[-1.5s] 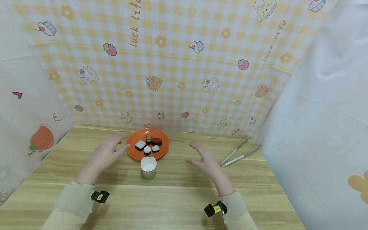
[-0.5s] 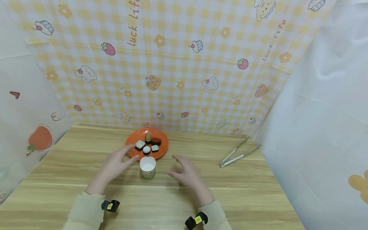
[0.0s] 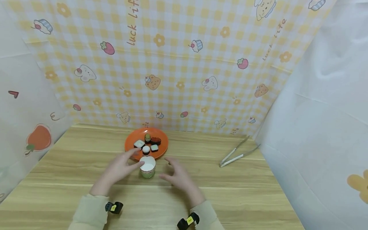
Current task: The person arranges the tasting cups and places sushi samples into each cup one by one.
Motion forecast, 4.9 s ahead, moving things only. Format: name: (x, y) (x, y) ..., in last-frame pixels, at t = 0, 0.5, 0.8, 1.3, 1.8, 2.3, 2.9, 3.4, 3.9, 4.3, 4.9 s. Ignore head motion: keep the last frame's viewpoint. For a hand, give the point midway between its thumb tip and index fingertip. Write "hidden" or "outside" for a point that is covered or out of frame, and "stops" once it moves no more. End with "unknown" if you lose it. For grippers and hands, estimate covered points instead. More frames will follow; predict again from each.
stack of paper cups with green outer cup: (148, 167) (148, 167) (148, 167) (148, 167) (150, 167) (153, 165) (156, 161) (160, 159) (161, 160) (162, 162) (162, 165)
left hand: (139, 156) (142, 161) (143, 163) (146, 167) (148, 169) (151, 166) (154, 162) (157, 160) (158, 161) (160, 163) (160, 164)
right hand: (160, 167) (155, 168) (151, 168) (149, 168) (150, 167) (154, 164) (157, 160) (162, 157) (165, 159) (165, 164) (165, 167)

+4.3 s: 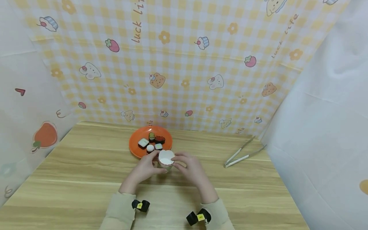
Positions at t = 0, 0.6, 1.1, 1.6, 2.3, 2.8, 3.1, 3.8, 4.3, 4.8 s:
pink scalloped paper cup: (167, 158) (167, 160) (167, 160) (167, 160) (168, 158) (170, 155) (174, 152) (181, 148) stops
right hand: (169, 164) (169, 167) (169, 168) (170, 167) (170, 166) (172, 163) (175, 160) (180, 156) (182, 154) (181, 152)

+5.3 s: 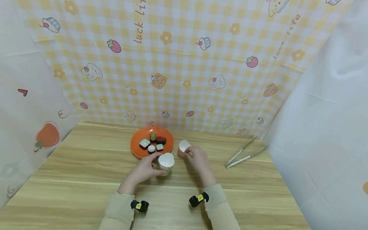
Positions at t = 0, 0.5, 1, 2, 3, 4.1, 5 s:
right hand: (183, 155) (182, 156) (181, 156) (182, 153) (173, 159) (163, 171) (165, 171)

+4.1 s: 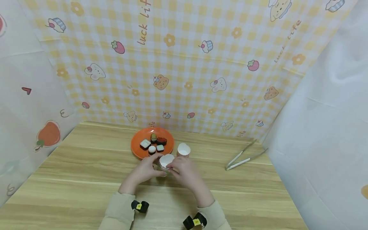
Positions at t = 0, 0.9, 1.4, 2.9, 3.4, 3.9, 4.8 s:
pink scalloped paper cup: (167, 162) (167, 162) (168, 162) (170, 160) (173, 158) (176, 155) (195, 148)

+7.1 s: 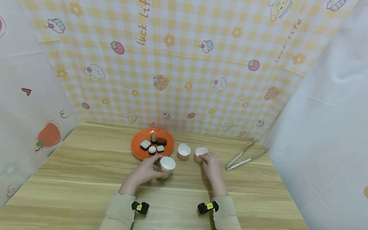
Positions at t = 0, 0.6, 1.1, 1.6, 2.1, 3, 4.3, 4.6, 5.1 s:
right hand: (199, 158) (198, 158) (197, 155) (195, 152) (194, 152) (186, 157) (171, 170) (169, 172) (168, 173)

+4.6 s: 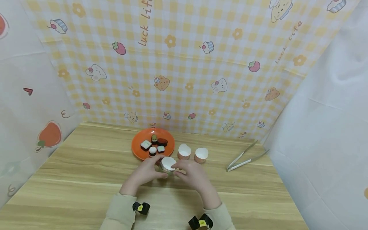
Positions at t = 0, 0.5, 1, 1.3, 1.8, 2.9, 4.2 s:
white patterned paper cup: (168, 164) (169, 164) (169, 164) (169, 164) (170, 165) (172, 164) (182, 160)
right hand: (170, 172) (169, 173) (169, 174) (169, 174) (169, 175) (173, 172) (183, 166)

